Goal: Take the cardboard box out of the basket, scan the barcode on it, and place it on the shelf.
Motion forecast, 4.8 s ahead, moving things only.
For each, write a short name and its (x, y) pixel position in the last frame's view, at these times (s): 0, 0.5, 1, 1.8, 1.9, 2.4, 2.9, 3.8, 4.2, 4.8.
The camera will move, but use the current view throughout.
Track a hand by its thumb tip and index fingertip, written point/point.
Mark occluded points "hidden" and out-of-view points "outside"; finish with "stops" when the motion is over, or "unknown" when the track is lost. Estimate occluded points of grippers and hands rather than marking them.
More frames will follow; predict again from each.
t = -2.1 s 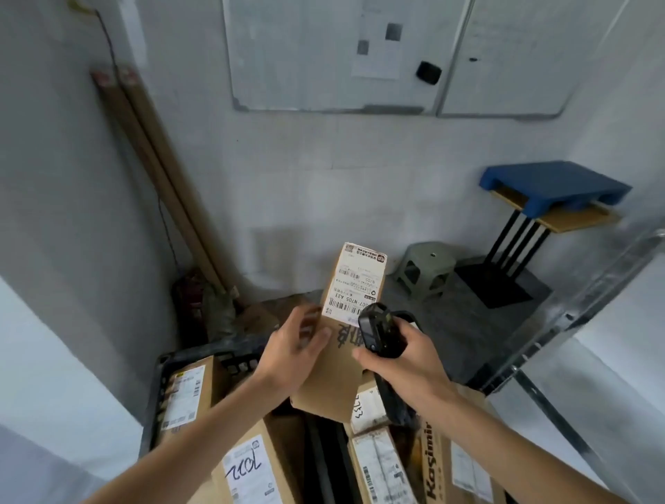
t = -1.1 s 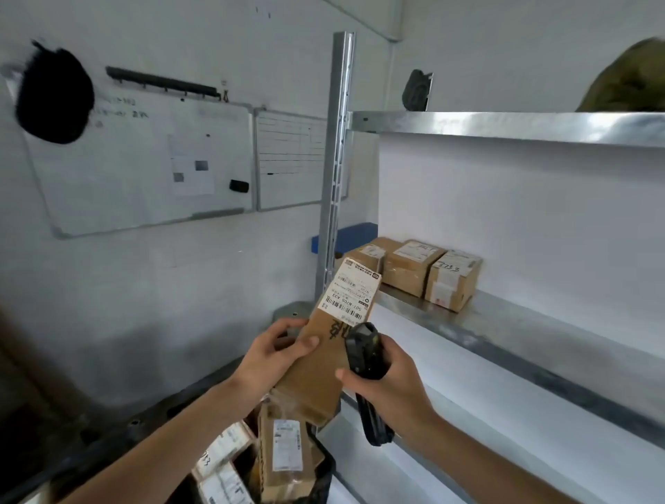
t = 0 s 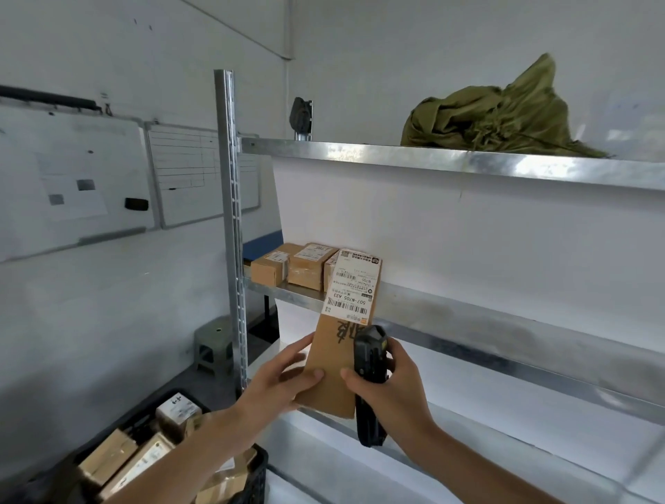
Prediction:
black handheld barcode scanner: (371, 379) (404, 353) (415, 346) (421, 371) (423, 372) (444, 385) (485, 407) (530, 375) (540, 372) (491, 390)
long cardboard box with black printed characters: (341, 333) (335, 347) (323, 334) (333, 342) (338, 344) (352, 345) (380, 348) (383, 350) (390, 347) (389, 343)
left hand: (322, 373)/(319, 335) (290, 364)/(298, 341) (260, 339)/(255, 343) (258, 329)/(259, 338) (265, 330)/(267, 336) (285, 340)/(277, 338) (313, 345)/(299, 324) (319, 332)/(303, 300) (322, 332)/(306, 300) (328, 325)/(309, 297)
right hand: (341, 372)/(366, 337) (371, 349)/(393, 309) (380, 338)/(405, 302) (388, 358)/(416, 321) (391, 360)/(419, 323) (412, 376)/(432, 335) (449, 402)/(463, 355) (501, 421)/(491, 349) (514, 415)/(505, 351) (455, 410)/(471, 355)

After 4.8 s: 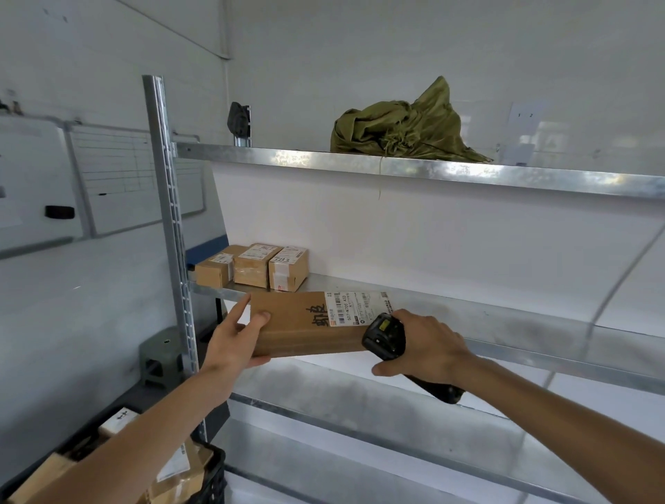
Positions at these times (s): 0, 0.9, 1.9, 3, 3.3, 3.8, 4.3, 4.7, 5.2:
black handheld barcode scanner: (400, 351) (341, 309) (325, 299) (288, 270) (149, 305) outside outside outside outside
long cardboard box with black printed characters: (320, 323) (316, 292) (304, 279) stops
left hand: (266, 314)/(248, 291) (302, 302)/(288, 298) (293, 290)/(284, 288) (237, 273)/(226, 263) (85, 318)/(60, 297) outside outside outside outside
right hand: (372, 370)/(387, 326) (315, 316)/(327, 282) (304, 303)/(312, 279) (266, 280)/(277, 240) (118, 326)/(137, 293) outside outside outside outside

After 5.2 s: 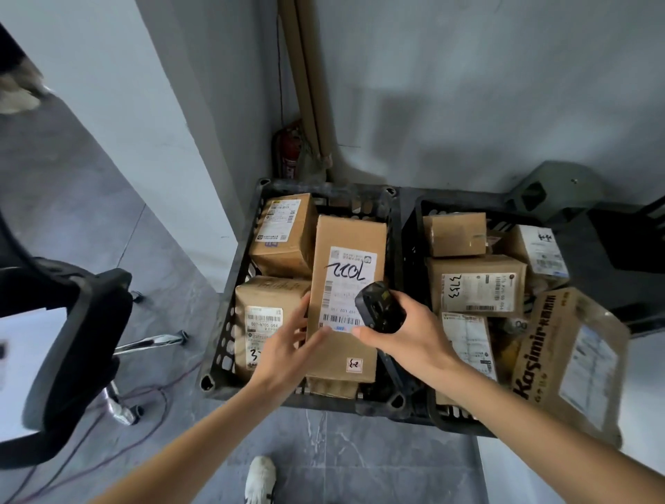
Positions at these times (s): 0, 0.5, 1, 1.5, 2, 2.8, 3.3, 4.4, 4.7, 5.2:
black handheld barcode scanner: (383, 322) (508, 232) outside hidden hidden hidden hidden hidden hidden hidden
cardboard box marked 7022: (346, 298) (450, 160) outside hidden hidden hidden hidden hidden hidden hidden
left hand: (328, 328)/(314, 288) (392, 205)/(379, 170) (634, 83)/outside unknown
right hand: (352, 332)/(367, 300) (458, 224)/(480, 193) outside unknown

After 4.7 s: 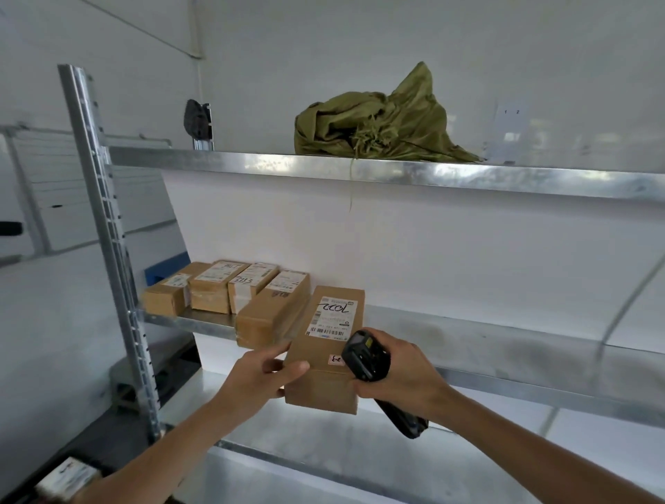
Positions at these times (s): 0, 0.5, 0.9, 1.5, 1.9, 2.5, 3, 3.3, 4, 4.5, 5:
black handheld barcode scanner: (376, 372) (349, 353) (348, 339) (349, 334) (354, 336) (246, 349) outside outside outside outside outside
cardboard box marked 7022: (326, 346) (312, 322) (312, 312) (313, 307) (313, 308) (301, 318) stops
left hand: (311, 360)/(307, 334) (296, 344)/(289, 324) (295, 326)/(283, 312) (300, 321)/(285, 307) (294, 322)/(284, 318) (165, 364)/(149, 337) outside outside outside outside outside
right hand: (356, 391)/(352, 343) (327, 363)/(333, 327) (328, 345)/(334, 317) (329, 338)/(335, 311) (334, 343)/(341, 315) (209, 367)/(226, 313) outside outside outside outside outside

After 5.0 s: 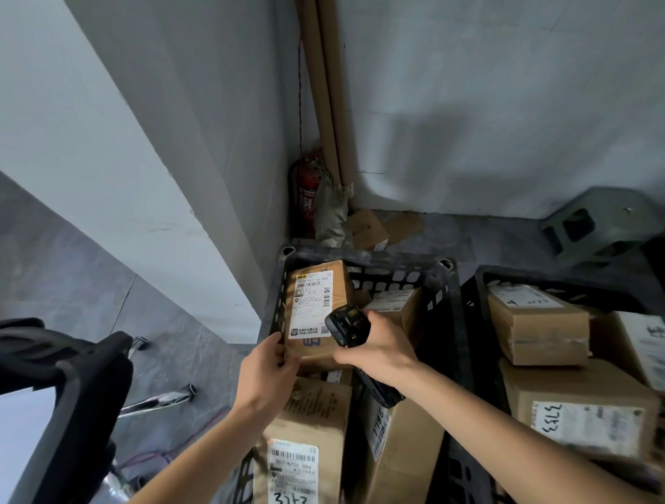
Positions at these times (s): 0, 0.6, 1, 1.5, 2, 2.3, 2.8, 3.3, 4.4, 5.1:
black handheld barcode scanner: (357, 343) (376, 347) (471, 395) hidden hidden hidden hidden hidden hidden hidden
cardboard box with yellow-marked white label: (317, 312) (327, 300) (389, 286) hidden hidden hidden hidden hidden hidden hidden
left hand: (293, 347)/(295, 348) (300, 337)/(291, 325) (347, 351)/(347, 313) unknown
right hand: (333, 358)/(348, 326) (346, 360)/(363, 321) (420, 406)/(452, 348) unknown

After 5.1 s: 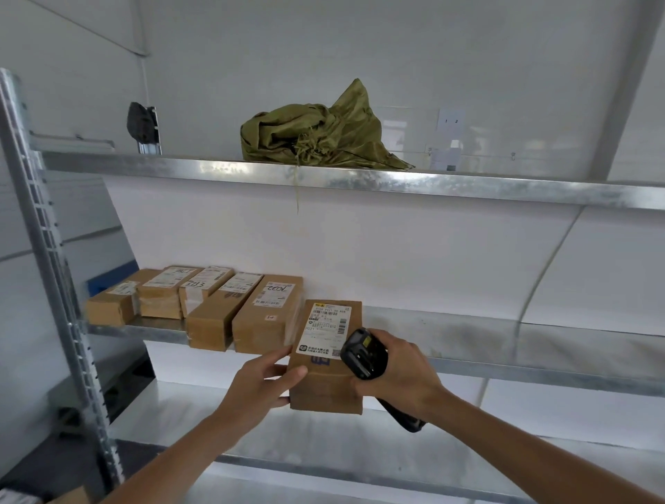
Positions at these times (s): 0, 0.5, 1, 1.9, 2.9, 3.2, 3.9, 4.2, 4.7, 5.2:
black handheld barcode scanner: (375, 369) (369, 331) (362, 317) (366, 313) outside outside outside outside outside outside
cardboard box with yellow-marked white label: (327, 351) (340, 311) (335, 298) (337, 293) (250, 339) hidden hidden hidden hidden hidden
left hand: (308, 365)/(303, 342) (319, 329)/(316, 309) (316, 309)/(318, 302) (316, 309)/(311, 298) outside unknown
right hand: (353, 387)/(354, 341) (355, 343)/(354, 318) (346, 327)/(347, 302) (351, 323)/(353, 300) outside unknown

